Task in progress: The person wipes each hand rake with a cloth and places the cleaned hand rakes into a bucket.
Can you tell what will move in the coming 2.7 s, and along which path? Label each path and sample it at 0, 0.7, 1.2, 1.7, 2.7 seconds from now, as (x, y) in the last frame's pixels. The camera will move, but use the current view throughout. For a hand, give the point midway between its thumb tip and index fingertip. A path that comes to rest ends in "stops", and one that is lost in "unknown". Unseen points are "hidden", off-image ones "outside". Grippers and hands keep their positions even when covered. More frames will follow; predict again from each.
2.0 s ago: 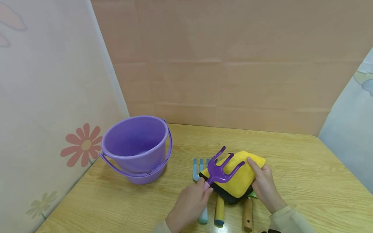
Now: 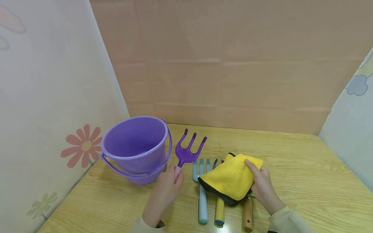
purple hand rake with pink handle: (182, 160) (171, 157) (166, 154) (158, 151) (148, 142)
left hand: (181, 177) (169, 177) (164, 173) (157, 172) (141, 158)

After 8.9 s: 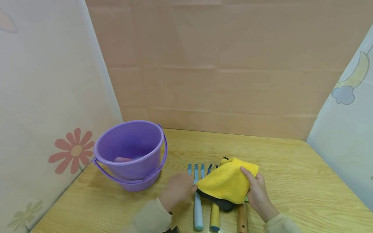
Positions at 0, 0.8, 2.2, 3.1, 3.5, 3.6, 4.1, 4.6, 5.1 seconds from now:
light blue hand rake: (198, 195) (197, 193) (198, 180) (206, 186) (205, 189) (204, 189) (206, 191) (208, 191) (210, 192)
left hand: (195, 191) (204, 205) (202, 189) (212, 201) (212, 205) (212, 206) (215, 206) (216, 210) (217, 210)
right hand: (245, 169) (244, 170) (243, 168) (224, 184) (219, 200) (218, 201) (216, 197) (216, 191) (220, 184)

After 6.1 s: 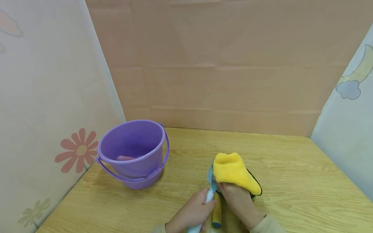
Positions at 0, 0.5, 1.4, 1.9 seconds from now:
yellow and dark gray cloth: (235, 172) (238, 171) (241, 170) (245, 168)
light blue hand rake: (212, 189) (212, 188) (212, 188) (206, 183)
left hand: (219, 206) (218, 206) (218, 204) (212, 198)
right hand: (224, 181) (227, 179) (238, 173) (242, 167)

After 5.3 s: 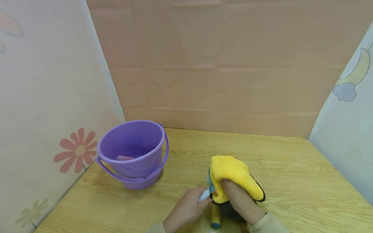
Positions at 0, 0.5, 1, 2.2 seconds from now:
yellow and dark gray cloth: (234, 177) (236, 178) (233, 178) (249, 172)
light blue hand rake: (209, 190) (211, 192) (208, 191) (201, 185)
left hand: (213, 205) (214, 206) (211, 206) (202, 200)
right hand: (232, 174) (235, 177) (222, 188) (246, 174)

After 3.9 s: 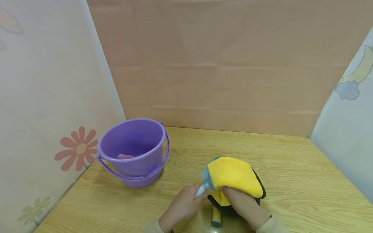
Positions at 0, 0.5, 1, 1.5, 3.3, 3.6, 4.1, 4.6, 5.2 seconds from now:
yellow and dark gray cloth: (234, 179) (236, 179) (236, 179) hidden hidden (235, 189) (231, 193) (225, 198) (224, 200)
light blue hand rake: (205, 186) (206, 186) (206, 186) (206, 186) (200, 178) (207, 180) (210, 182) (217, 188) (219, 192)
left hand: (207, 201) (208, 202) (209, 201) (209, 200) (203, 190) (209, 192) (215, 192) (221, 199) (223, 205)
right hand: (232, 183) (234, 181) (226, 173) unknown

